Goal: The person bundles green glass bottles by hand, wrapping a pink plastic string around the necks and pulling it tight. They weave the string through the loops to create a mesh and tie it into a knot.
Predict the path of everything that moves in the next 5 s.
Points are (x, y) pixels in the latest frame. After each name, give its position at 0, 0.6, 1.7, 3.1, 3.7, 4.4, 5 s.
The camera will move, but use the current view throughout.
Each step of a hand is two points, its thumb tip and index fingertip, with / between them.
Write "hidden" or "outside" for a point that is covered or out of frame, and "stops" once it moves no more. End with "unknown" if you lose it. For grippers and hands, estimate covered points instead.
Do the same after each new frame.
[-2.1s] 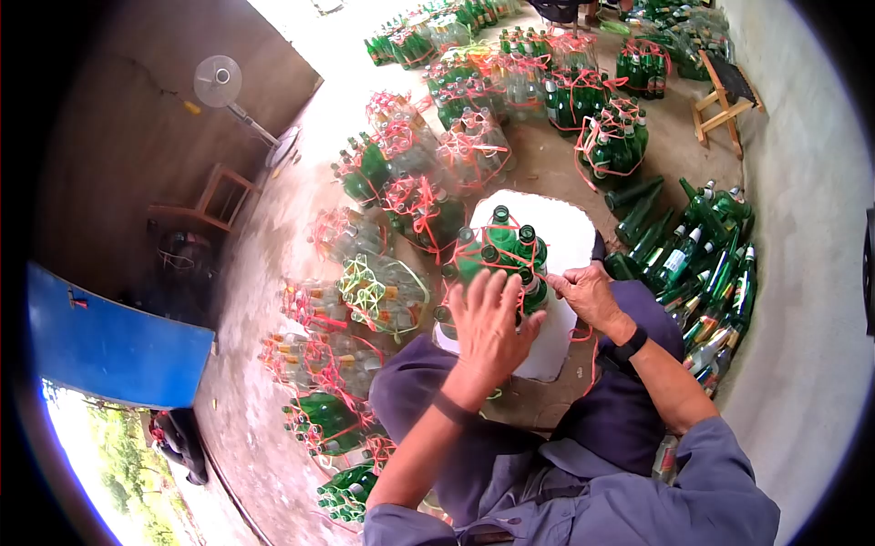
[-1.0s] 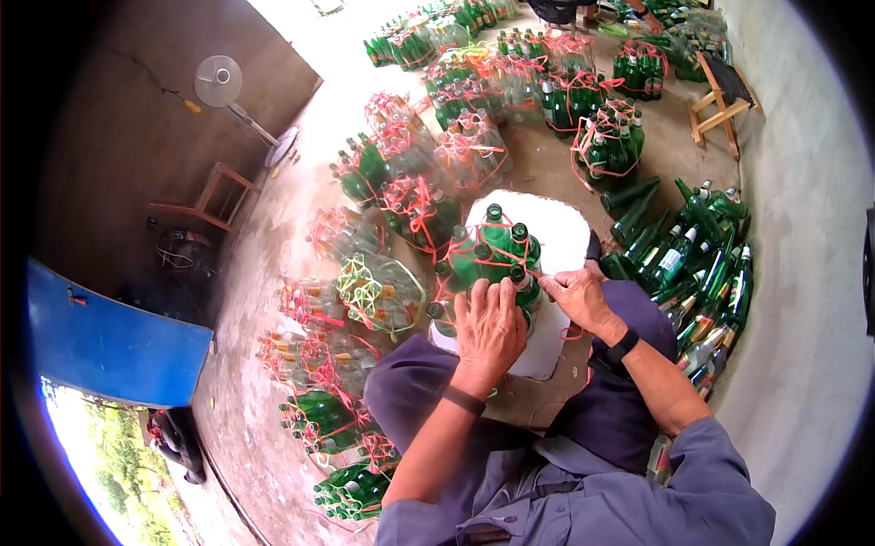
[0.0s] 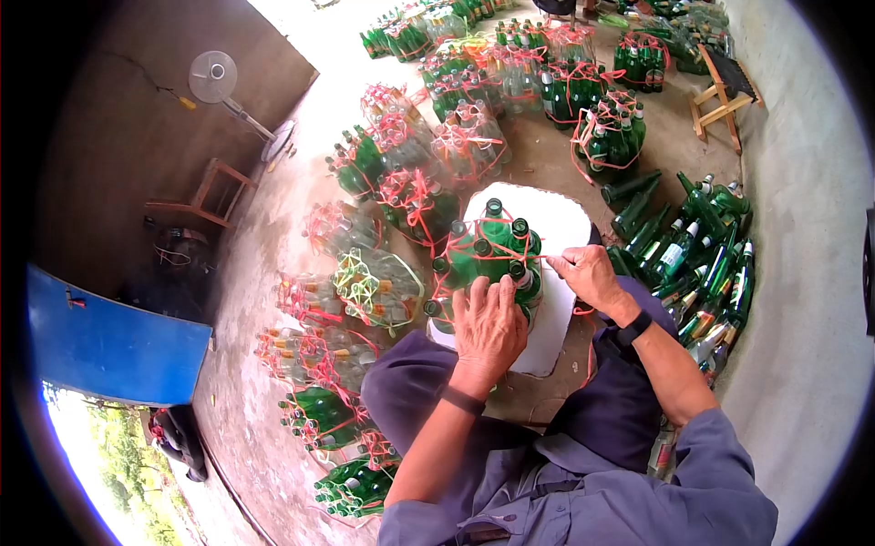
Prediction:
bundle of green glass bottles: (489, 262) (493, 267) (486, 291) stops
pink plastic string: (530, 257) (539, 263) (538, 298) (529, 300) (542, 294) stops
left hand: (511, 304)/(511, 278) (507, 311)/(509, 280) (494, 342)/(503, 324) (549, 337)/(563, 322) (522, 295)/(507, 255) (522, 295)/(504, 251) (514, 297)/(504, 251)
right hand: (547, 256)/(570, 270) (562, 264)/(583, 273) (561, 310)/(576, 319) (531, 297)/(527, 304) (537, 295)/(535, 303) (541, 295)/(542, 308) (545, 297)/(545, 309)

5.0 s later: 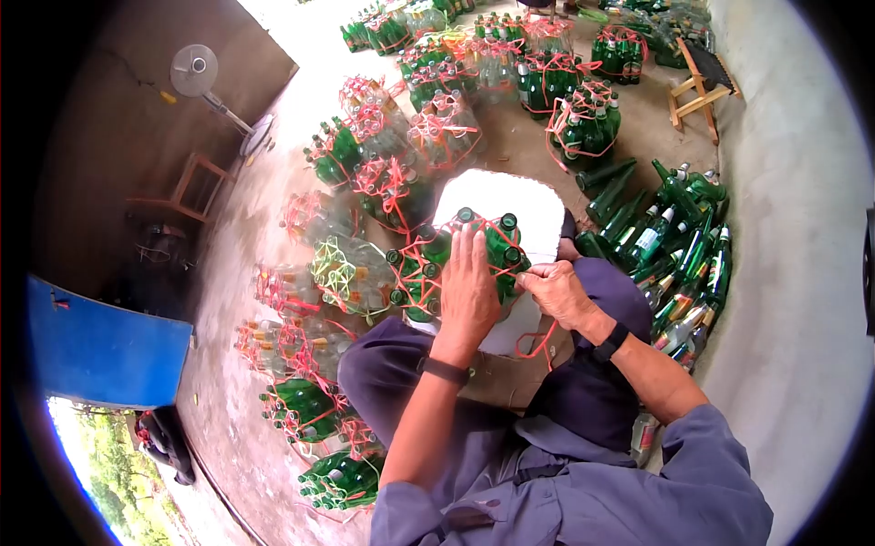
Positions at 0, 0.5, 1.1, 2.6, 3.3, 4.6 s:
pink plastic string: (517, 276) (509, 273) (516, 276) (515, 242) (509, 246) (492, 268)
left hand: (486, 274)/(475, 228) (481, 286)/(465, 261) (489, 283)/(479, 259) (497, 260)/(498, 242) (491, 258)/(501, 246) (470, 304)/(468, 295)
right hand: (518, 273)/(518, 285) (518, 273)/(519, 287) (529, 279)/(536, 287) (511, 242)/(522, 249) (507, 256)/(510, 255) (523, 241)/(522, 260)

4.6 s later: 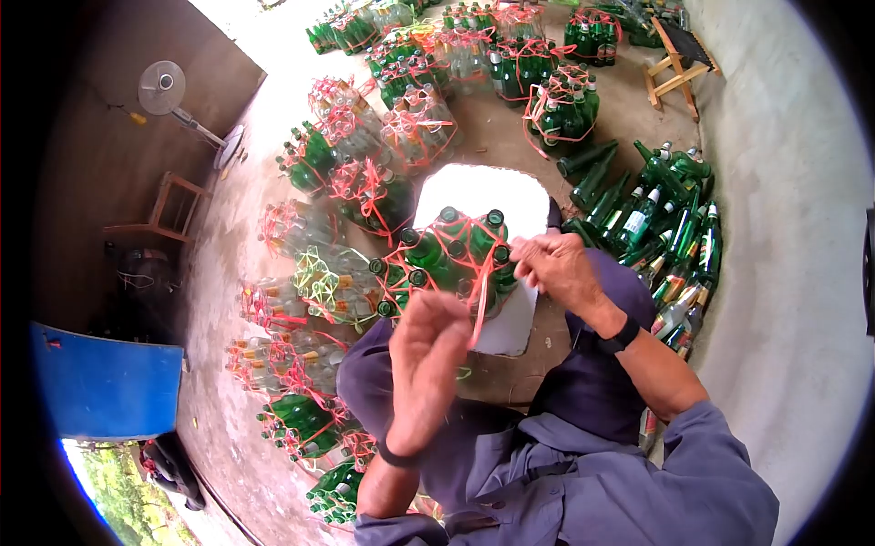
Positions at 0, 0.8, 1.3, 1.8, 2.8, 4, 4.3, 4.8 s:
pink plastic string: (484, 273) (456, 278) (453, 253) (461, 250) (479, 245) (475, 252) (470, 253) (486, 244)
left hand: (464, 317)/(462, 309) (387, 317)/(386, 305) (347, 268)/(347, 259) (346, 265)/(347, 258) (376, 266)/(374, 254) (418, 273)/(423, 276) (421, 272)/(424, 274) (418, 246)/(425, 252)
right hand: (513, 240)/(514, 260) (530, 249)/(523, 240) (517, 249)/(503, 246) (508, 245)/(506, 253) (590, 208)/(586, 213) (530, 230)/(516, 226) (516, 236)/(527, 250) (561, 223)/(574, 226)

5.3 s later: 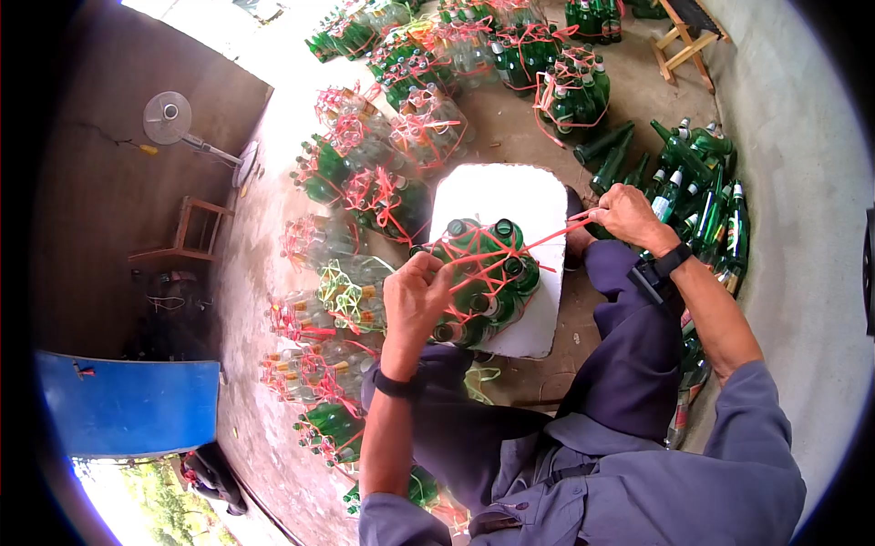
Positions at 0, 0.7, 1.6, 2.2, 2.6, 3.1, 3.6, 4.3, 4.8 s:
pink plastic string: (509, 251) (522, 250) (499, 252) (501, 251) (498, 251) (505, 251) (513, 249) (529, 246) (538, 266)
left hand: (447, 266)/(445, 272) (448, 254)/(449, 253) (454, 257)/(451, 253) (455, 256)/(452, 251) (453, 258)/(450, 252) (447, 255)/(444, 254) (451, 261)/(449, 258) (480, 278)/(455, 252) (480, 306)/(466, 256)
right hand: (593, 211)/(607, 213) (619, 219)/(634, 225) (529, 255)/(524, 245) (527, 245)/(519, 247) (521, 252)/(525, 256) (542, 233)/(561, 241) (571, 216)/(601, 218) (588, 220)/(621, 225) (605, 242)/(644, 246)

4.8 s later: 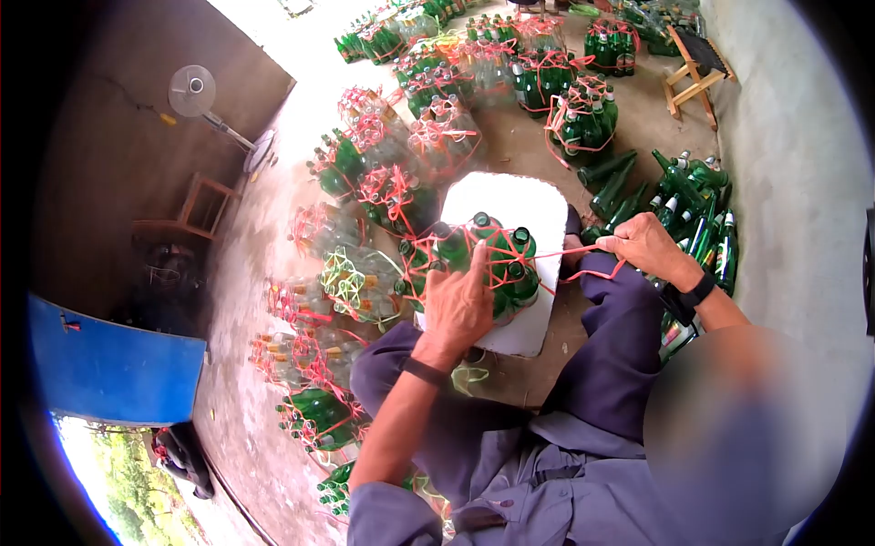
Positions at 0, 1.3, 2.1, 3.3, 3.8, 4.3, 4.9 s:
pink plastic string: (539, 257) (522, 291) (510, 310) (504, 309) (504, 301) (510, 297) (506, 307)
left hand: (483, 289)/(476, 240) (465, 289)/(396, 266) (445, 279)/(388, 250) (537, 332)/(528, 321) (545, 357)/(545, 330) (484, 267)/(480, 249) (478, 265)/(485, 246)
right hand: (600, 239)/(634, 246) (584, 320)/(609, 326) (562, 339)/(584, 351) (548, 307)/(547, 303) (507, 300)/(508, 312) (510, 293)/(514, 306) (508, 307)/(516, 328)

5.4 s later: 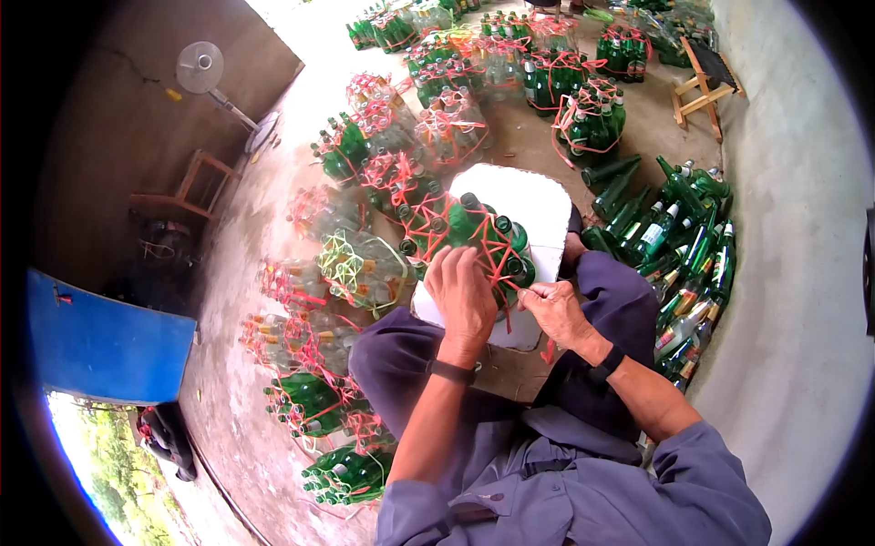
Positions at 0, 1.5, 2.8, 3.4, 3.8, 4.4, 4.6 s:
pink plastic string: (510, 284) (500, 245) (495, 250) (499, 249) (500, 249) (489, 266) (486, 268)
left hand: (477, 266)/(474, 245) (492, 265)/(488, 265) (495, 263)/(493, 264) (495, 264)/(492, 264) (495, 264)/(492, 265) (478, 278)/(474, 281) (478, 280)/(474, 283)
right hand: (521, 290)/(527, 306) (515, 217)/(519, 234) (500, 238)/(495, 228) (520, 247)/(502, 217) (502, 248)/(503, 220) (495, 263)/(506, 238) (494, 260)/(509, 243)

